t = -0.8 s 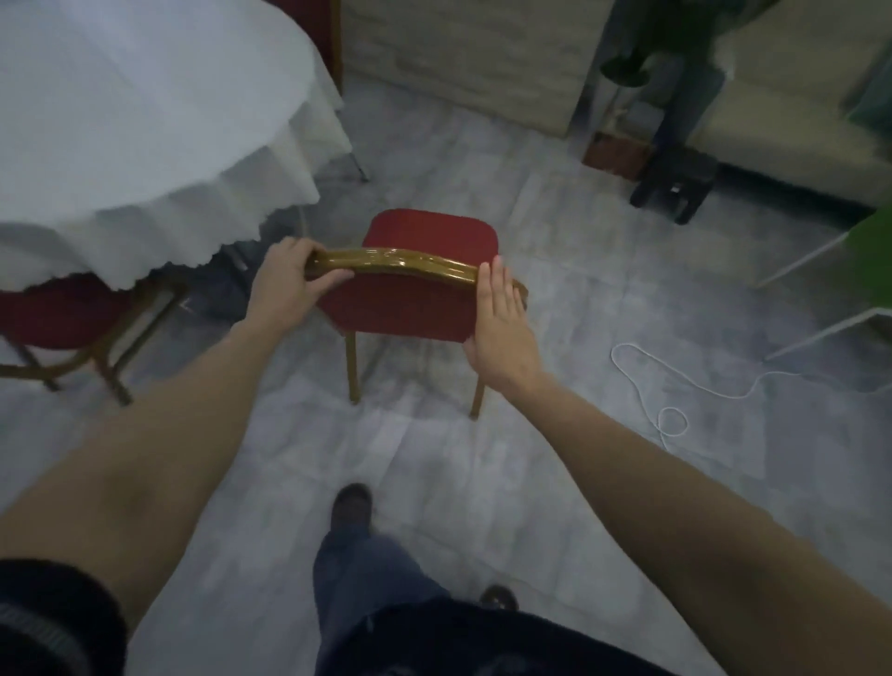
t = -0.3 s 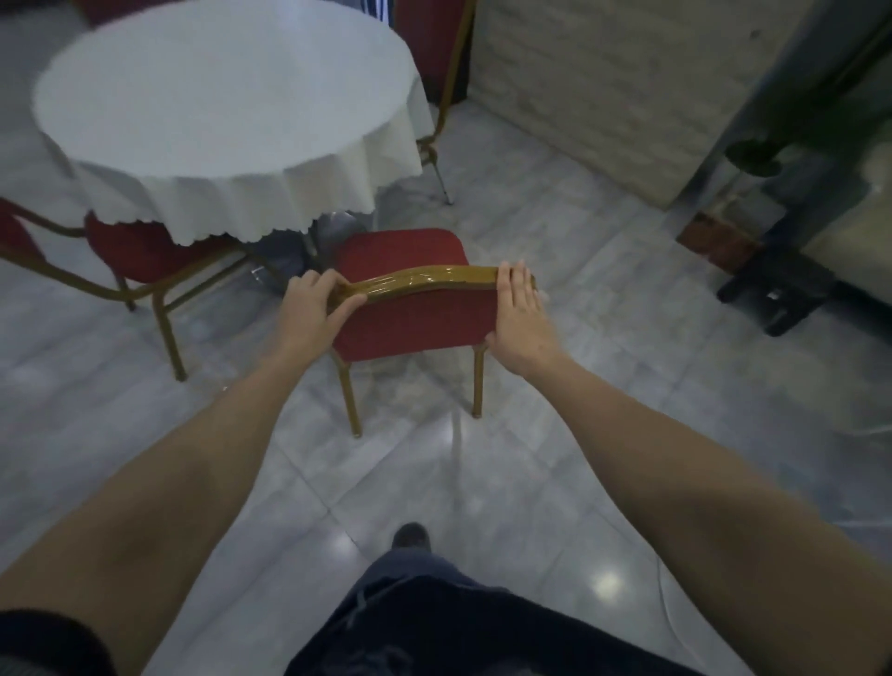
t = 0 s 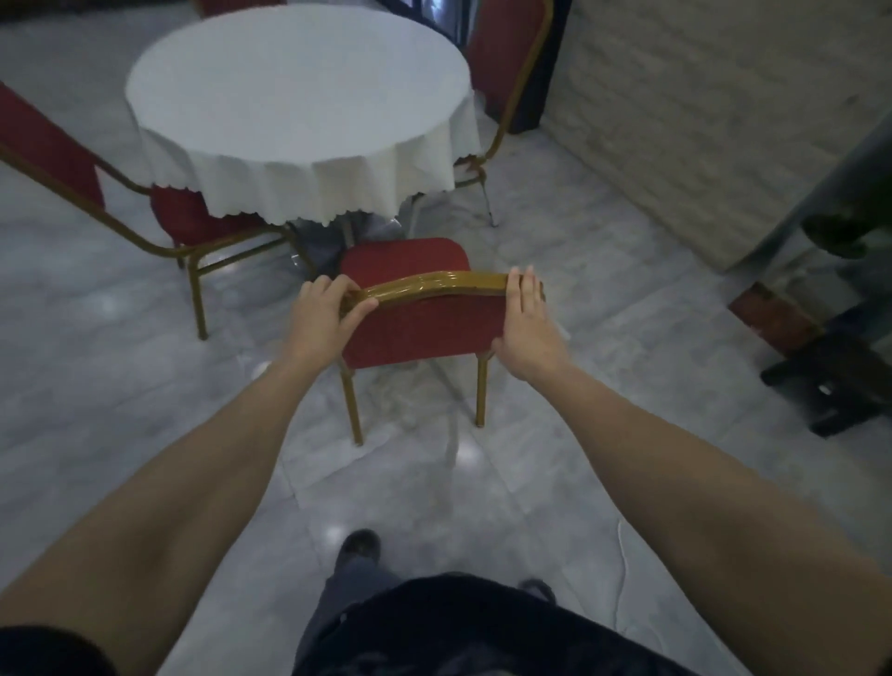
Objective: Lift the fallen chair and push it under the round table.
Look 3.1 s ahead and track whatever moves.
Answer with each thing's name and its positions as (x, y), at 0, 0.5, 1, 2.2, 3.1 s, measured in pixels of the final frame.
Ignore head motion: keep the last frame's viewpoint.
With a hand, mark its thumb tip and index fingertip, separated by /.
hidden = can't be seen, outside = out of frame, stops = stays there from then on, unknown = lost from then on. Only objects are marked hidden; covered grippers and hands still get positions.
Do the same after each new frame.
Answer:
red padded chair with gold frame: (420, 315) (498, 327) (479, 277) (423, 190) (436, 190)
left hand: (372, 300)/(355, 296) (452, 352)/(427, 315) (450, 314)/(418, 262) (376, 179)/(365, 172) (395, 176)/(380, 173)
right hand: (498, 337)/(521, 268) (564, 330)/(565, 269) (534, 283)/(544, 221) (466, 157)/(474, 149) (477, 157)/(485, 148)

